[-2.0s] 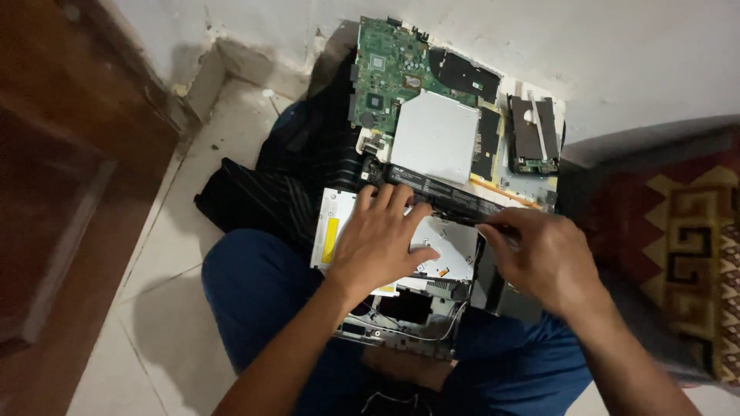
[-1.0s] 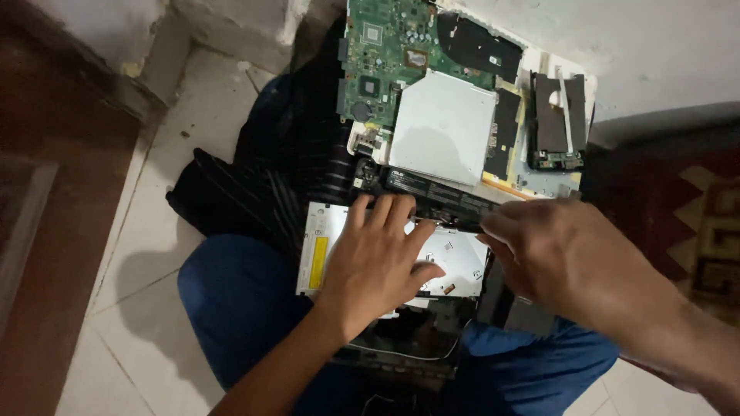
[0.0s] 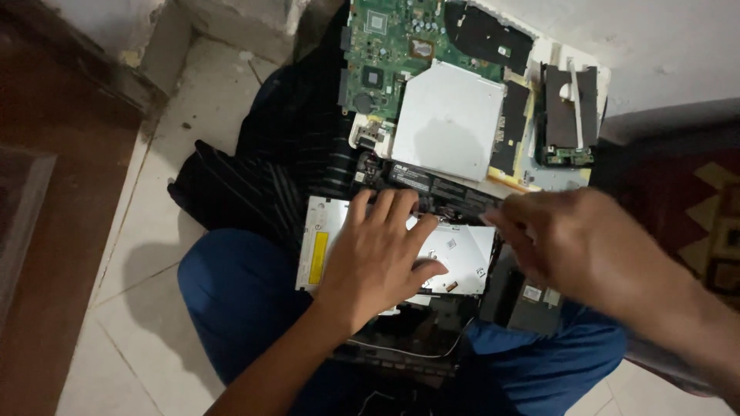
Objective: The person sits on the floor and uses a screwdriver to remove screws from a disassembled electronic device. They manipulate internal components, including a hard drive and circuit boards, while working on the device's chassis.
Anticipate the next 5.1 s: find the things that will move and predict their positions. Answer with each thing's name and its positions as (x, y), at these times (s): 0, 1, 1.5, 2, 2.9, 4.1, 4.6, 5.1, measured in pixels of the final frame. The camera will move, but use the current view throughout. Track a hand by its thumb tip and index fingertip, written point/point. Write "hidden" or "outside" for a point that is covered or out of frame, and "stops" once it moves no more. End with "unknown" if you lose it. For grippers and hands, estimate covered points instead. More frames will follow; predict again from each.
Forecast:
black precision screwdriver: (474, 221) (505, 230) (490, 226) (479, 229) (474, 222) (502, 215) stops
left hand: (444, 265)/(428, 217) (447, 267)/(430, 214) (446, 265)/(428, 216) (445, 264)/(428, 215) (444, 269)/(427, 218) (491, 243)/(485, 223) (491, 229)/(495, 220) (485, 220)/(496, 217)
right hand: (491, 228)/(510, 245) (512, 247)/(497, 224) (498, 245)/(504, 239) (487, 245)/(516, 260) (482, 231)/(514, 249) (495, 220)/(525, 218) (506, 222)/(501, 195) (499, 226)/(519, 203)

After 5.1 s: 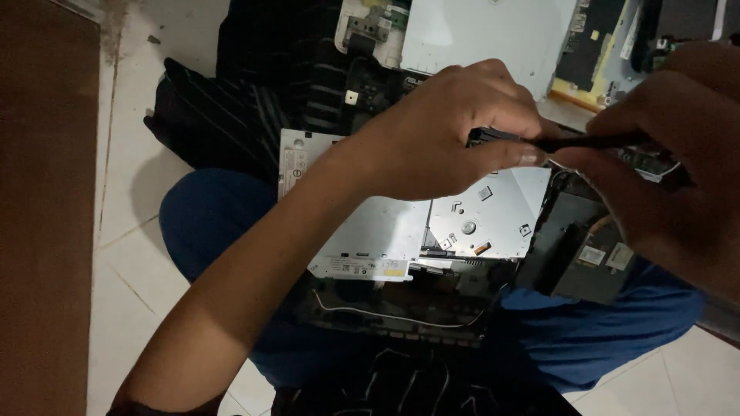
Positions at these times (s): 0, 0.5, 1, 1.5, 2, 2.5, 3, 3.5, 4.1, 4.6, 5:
black precision screwdriver: (567, 143) (565, 153) (566, 158) (565, 159) (550, 170) (540, 178) (523, 171) (551, 163) (565, 163) (560, 167) (560, 169)
left hand: (540, 159)/(558, 154) (542, 169)/(557, 166) (539, 173)/(555, 164) (538, 174)/(554, 166) (532, 182)/(550, 171) (533, 200)/(537, 164) (533, 209)/(545, 188) (537, 199)/(515, 163) (542, 187)/(553, 183) (544, 192)/(510, 194) (541, 191)/(554, 177)
right hand: (559, 166)/(596, 131) (555, 168)/(598, 145) (546, 176)/(601, 154) (549, 172)/(599, 154) (543, 198)/(574, 164) (549, 203)/(530, 154) (566, 202)/(545, 179) (569, 150)/(624, 179) (591, 158)/(585, 152) (581, 166)/(581, 156) (579, 167)/(577, 160)

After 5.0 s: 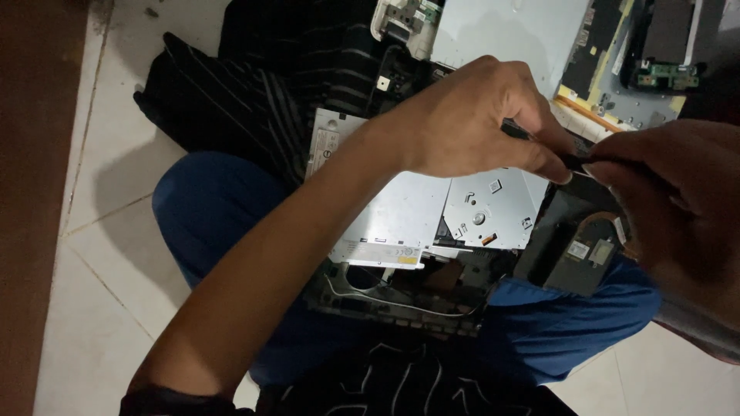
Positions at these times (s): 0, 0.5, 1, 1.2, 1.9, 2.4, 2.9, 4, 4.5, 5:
black precision screwdriver: (579, 163) (578, 164) (577, 163) (577, 163) (576, 163) (575, 174) (566, 170) (559, 169) (544, 161) (595, 252)
left hand: (568, 180)/(577, 169) (567, 181)/(578, 171) (568, 182)/(577, 170) (569, 183)/(581, 169) (566, 183)/(581, 169) (565, 188)/(577, 175) (535, 123)/(577, 135) (539, 118)/(567, 128) (548, 115)/(576, 124) (574, 115)/(564, 134)
right hand: (594, 163)/(589, 158) (597, 161)/(596, 159) (602, 162)/(593, 153) (597, 168)/(591, 155) (599, 170)/(591, 152) (583, 223)/(565, 171) (605, 208)/(577, 171) (560, 171)/(580, 177) (554, 160)/(555, 168) (725, 217)/(719, 231)

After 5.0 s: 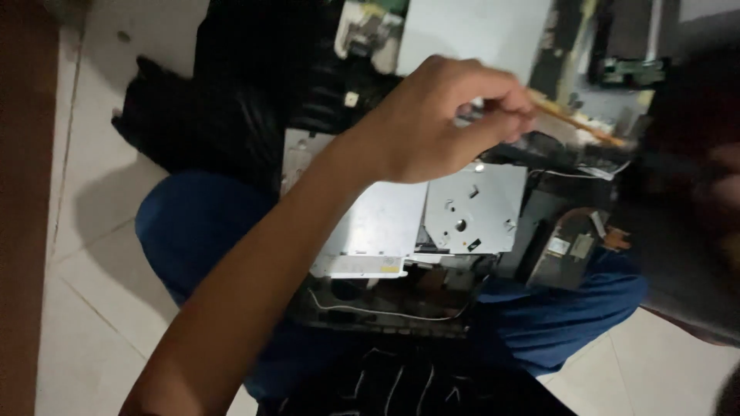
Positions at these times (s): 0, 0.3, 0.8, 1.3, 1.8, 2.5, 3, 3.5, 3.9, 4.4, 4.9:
black precision screwdriver: (571, 248) (596, 281) (564, 346) (549, 345) (533, 364) (570, 339) (559, 339) (486, 331) (568, 328) (569, 339) (510, 341)
left hand: (528, 125)/(524, 142) (590, 129)/(560, 136) (591, 360)/(570, 345) (682, 383)/(681, 374) (586, 319)/(586, 328) (643, 341)/(638, 314) (649, 348)/(648, 318) (625, 295)/(622, 291) (703, 338)/(730, 324) outside (589, 345)/(596, 366)
right hand: (695, 205)/(691, 219) (606, 302)/(617, 277) (569, 353)/(552, 335) (556, 363)/(533, 350) (541, 388)/(504, 387) (564, 370)/(550, 377) (563, 365)/(522, 358) (497, 348)/(477, 350) (576, 364)/(551, 349) (579, 374)/(551, 354) (526, 375)/(499, 358)

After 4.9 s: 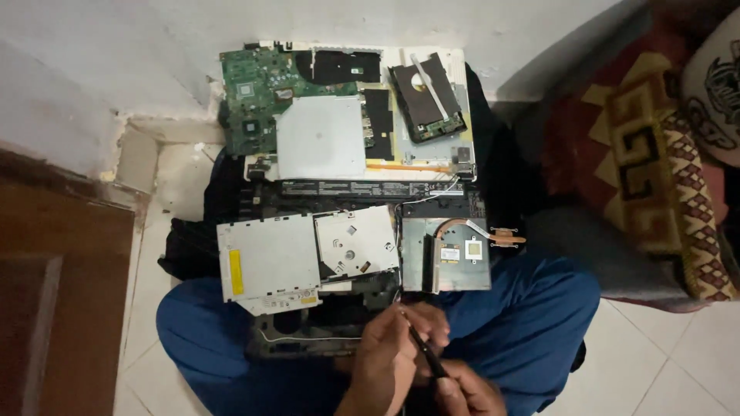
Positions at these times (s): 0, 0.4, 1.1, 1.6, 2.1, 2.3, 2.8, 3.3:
black precision screwdriver: (428, 354) (429, 358) (418, 320) (384, 283) (381, 278) (370, 293) hidden hidden
silver optical drive with yellow label: (309, 253) (309, 253) (309, 253) (307, 254) (297, 256) (282, 261) (197, 305) (208, 318)
left hand: (403, 316)/(427, 336) (399, 326)/(429, 325) (251, 279)/(228, 257) (238, 291)/(225, 277) (220, 292)/(204, 276) (204, 310)/(184, 291) (123, 342)/(107, 315) (136, 356)/(127, 337)
right hand: (443, 380)/(425, 373) (441, 377)/(426, 367) (430, 333)/(411, 334) (391, 296)/(384, 304) (392, 295)/(378, 307) (378, 312)/(366, 315) (317, 396)/(310, 335) (333, 406)/(331, 400)

